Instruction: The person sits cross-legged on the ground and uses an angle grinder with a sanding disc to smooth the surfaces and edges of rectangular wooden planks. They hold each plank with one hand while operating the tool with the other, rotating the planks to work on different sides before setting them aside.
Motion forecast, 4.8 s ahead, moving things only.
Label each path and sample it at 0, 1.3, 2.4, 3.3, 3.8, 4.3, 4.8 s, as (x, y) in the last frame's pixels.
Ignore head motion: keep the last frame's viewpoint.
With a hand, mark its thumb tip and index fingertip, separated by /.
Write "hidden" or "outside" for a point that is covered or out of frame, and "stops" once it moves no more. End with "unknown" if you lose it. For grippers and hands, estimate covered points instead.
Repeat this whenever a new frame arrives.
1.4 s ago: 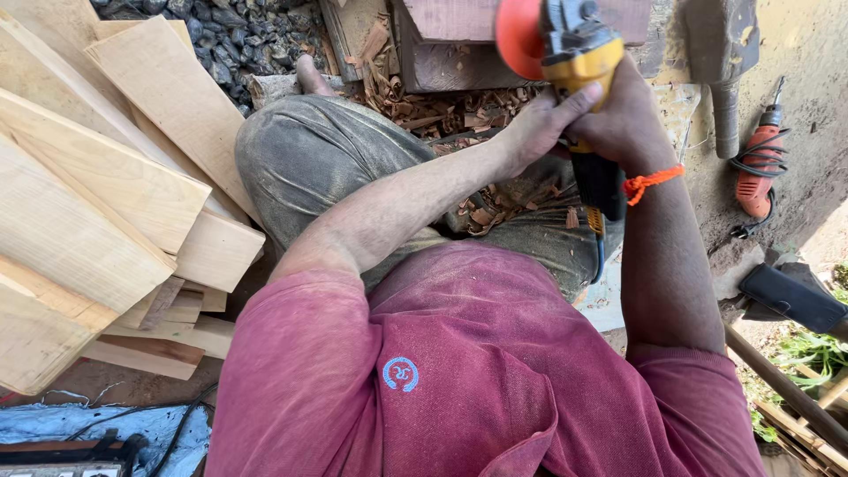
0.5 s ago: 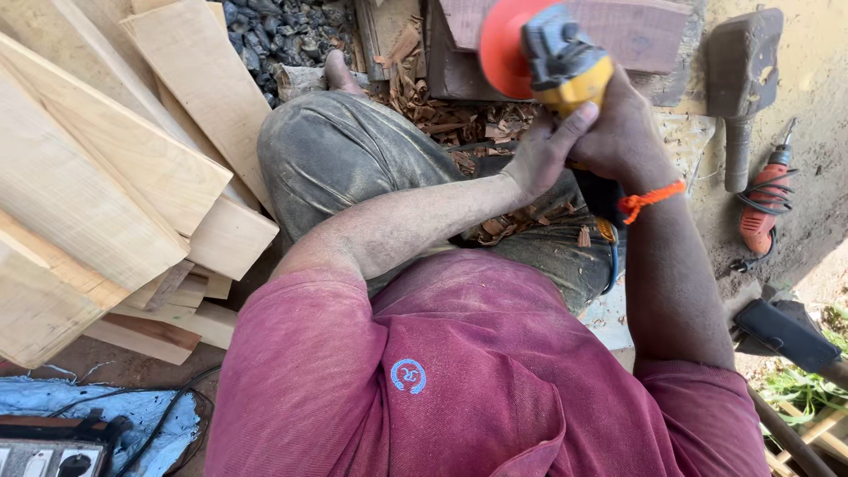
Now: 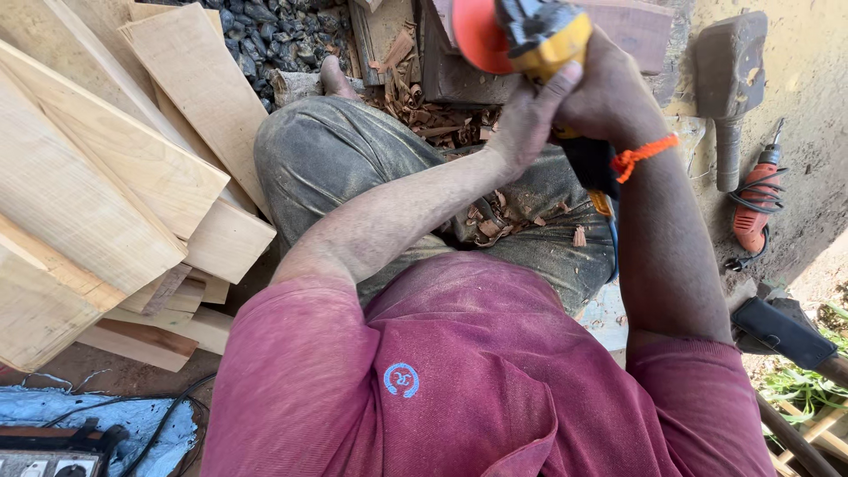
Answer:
yellow angle grinder with red sanding disc: (551, 48) (676, 60) (659, 62) (642, 51) (658, 46) (599, 44) (618, 23)
reddish-brown wooden plank: (554, 29) hidden (588, 25) (576, 21) (571, 17) (546, 9) (537, 4)
right hand: (544, 95)/(566, 38) (648, 107)/(690, 62) (638, 107)/(687, 56) (626, 101)/(672, 47) (629, 100)/(672, 52) (594, 100)/(634, 38) (603, 79)/(646, 23)

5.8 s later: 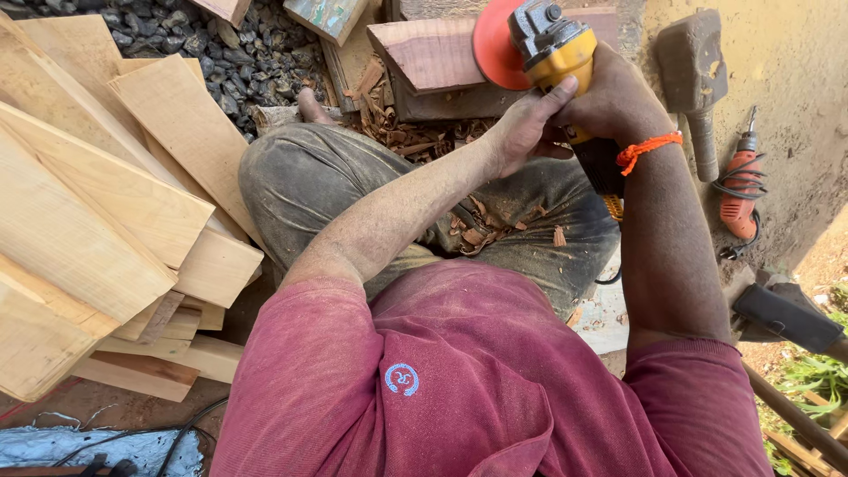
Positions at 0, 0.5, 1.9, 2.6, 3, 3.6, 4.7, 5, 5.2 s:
yellow angle grinder with red sanding disc: (562, 64) (548, 59) (542, 93) (511, 94) (548, 92) (538, 95) (616, 47) (589, 36) (625, 28)
reddish-brown wooden plank: (493, 50) (493, 50) (493, 50) (493, 50) (493, 50) (493, 50) (493, 50) (496, 22) (508, 18)
left hand: (567, 79)/(579, 96) (556, 80)/(568, 85) (549, 114)/(559, 101) (527, 121)/(543, 100) (559, 122)/(569, 111) (548, 122)/(559, 117) (397, 89)/(340, 45) (400, 75)/outside (404, 74)/outside
right hand: (546, 112)/(567, 50) (536, 103)/(557, 52) (523, 134)/(544, 70) (512, 133)/(533, 79) (533, 139)/(561, 78) (529, 134)/(556, 80) (588, 97)/(624, 51) (574, 89)/(611, 38) (592, 73)/(634, 34)

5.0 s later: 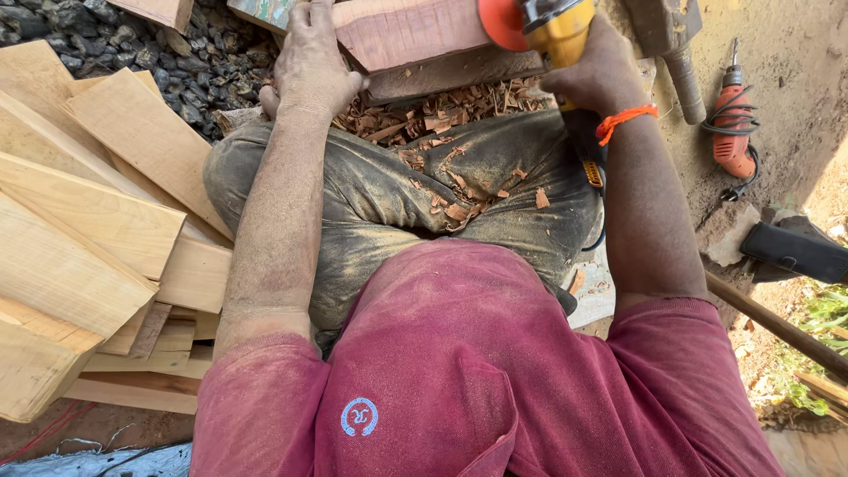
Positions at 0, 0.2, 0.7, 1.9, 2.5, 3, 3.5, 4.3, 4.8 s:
yellow angle grinder with red sanding disc: (560, 29) (598, 15) (598, 8) (563, 0) (547, 1) (471, 10) (533, 9) outside (605, 22)
reddish-brown wooden plank: (453, 28) (466, 23) (460, 20) (461, 12) (452, 12) (458, 9) (453, 12) (469, 6) (480, 5)
left hand: (374, 90)/outside (378, 88)/outside (378, 84)/outside stops
right hand: (551, 84)/(584, 27) (569, 65)/(609, 21) (570, 56)/(607, 10) (545, 51)/outside (536, 54)/(571, 0) (480, 69)/(496, 1) (525, 68)/(549, 7) (558, 56)/(585, 2) (590, 76)/(618, 29)

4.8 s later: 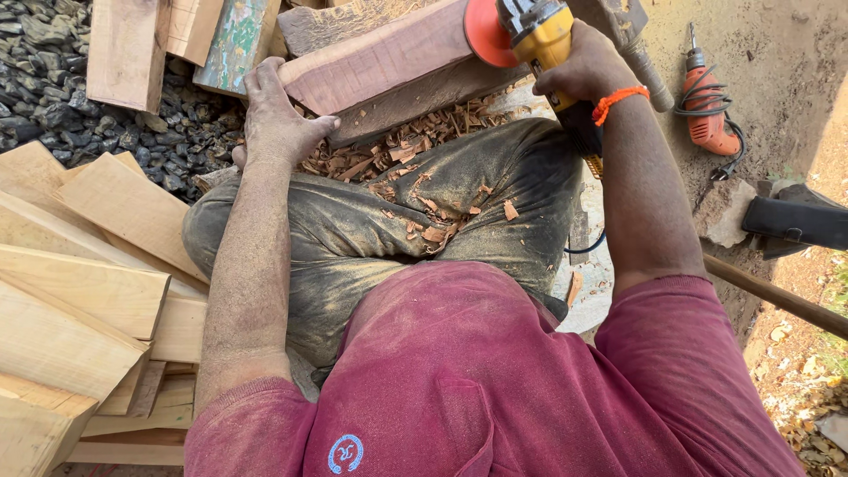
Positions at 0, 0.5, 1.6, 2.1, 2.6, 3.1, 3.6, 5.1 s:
yellow angle grinder with red sanding disc: (543, 38) (558, 46) (562, 41) (557, 34) (552, 31) (567, 40) (564, 41) (566, 22)
right hand: (540, 90)/(559, 43) (550, 95)/(571, 46) (555, 90)/(572, 39) (555, 85)/(566, 36) (551, 80)/(568, 27) (561, 83)/(583, 30) (558, 86)/(582, 37) (548, 66)/(570, 30)

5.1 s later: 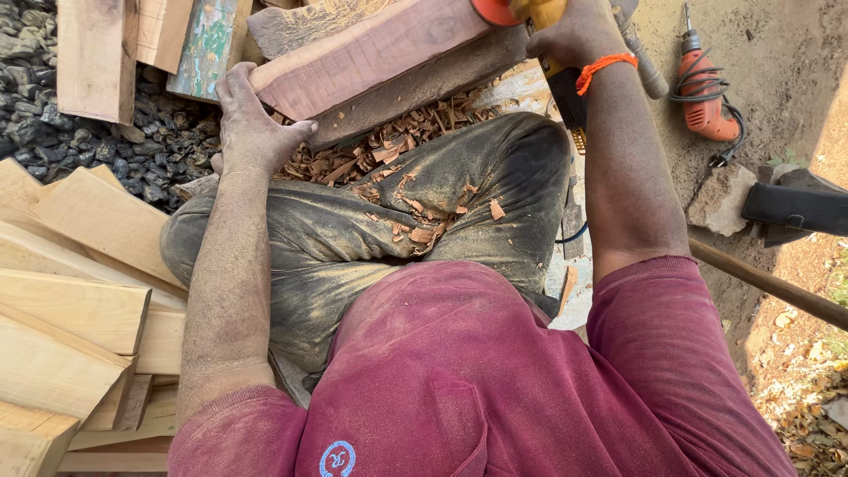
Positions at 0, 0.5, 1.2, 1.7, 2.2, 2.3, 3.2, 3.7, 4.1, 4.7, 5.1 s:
yellow angle grinder with red sanding disc: (541, 12) (501, 16) (528, 22) (378, 57) (499, 24) (507, 22) (335, 88) (442, 57) (407, 101) (410, 83) (383, 79)
reddish-brown wooden plank: (382, 50) (382, 54) (384, 54) (375, 53) (379, 58) (381, 58) (363, 79) stops
left hand: (313, 131)/(248, 64) (316, 130)/(254, 63) (313, 129)/(250, 65) (312, 126)/(248, 62) (313, 132)/(252, 67) (313, 133)/(253, 67) (397, 117)/(380, 72) (496, 90)/(492, 61) (419, 122)/(444, 121) (426, 100)/(453, 91) (396, 90)/(421, 86)
right hand: (523, 59)/(546, 20) (502, 68)/(519, 19) (515, 64)/(534, 26) (407, 103)/(404, 39) (500, 70)/(514, 28) (505, 67)/(519, 26) (388, 115)/(379, 79) (485, 89)/(475, 51) (415, 133)/(424, 82) (416, 123)/(419, 70) (394, 123)/(390, 66)

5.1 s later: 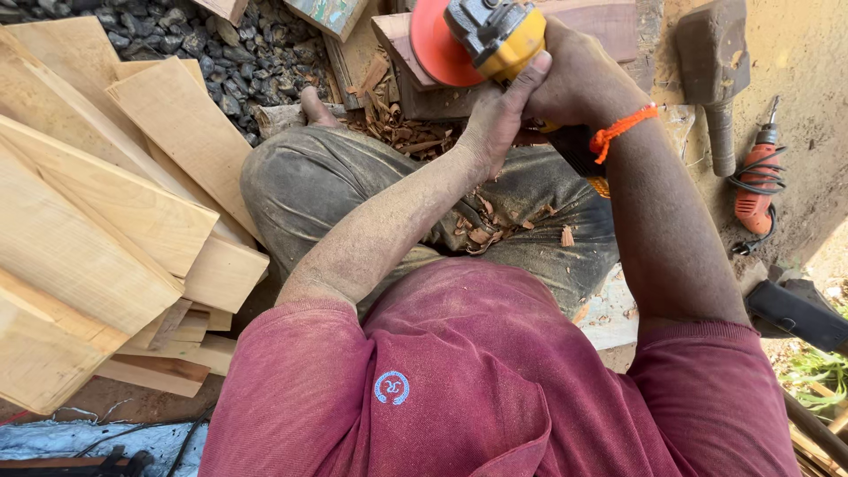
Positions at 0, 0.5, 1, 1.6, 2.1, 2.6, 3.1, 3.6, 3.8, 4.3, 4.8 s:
yellow angle grinder with red sanding disc: (511, 44) (560, 39) (644, 56) (561, 33) (515, 45) (524, 53) (637, 46) (635, 50) (639, 48) (612, 45) (489, 56)
left hand: (538, 60)/(535, 61) (589, 55)/(582, 71) (666, 69)/(651, 98) (581, 49)/(575, 54) (535, 66)/(533, 56) (552, 69)/(545, 72) (665, 52)/(648, 87) (671, 51)/(653, 82) (668, 53)/(649, 83) (633, 55)/(622, 77) (514, 74)/(511, 76)
right hand: (510, 92)/(521, 31) (555, 89)/(566, 36) (625, 88)/(653, 59) (551, 71)/(584, 29) (511, 85)/(534, 31) (520, 97)/(546, 51) (626, 78)/(649, 48) (627, 80)/(644, 63) (624, 79)/(652, 52) (597, 79)/(630, 44) (489, 101)/(515, 52)

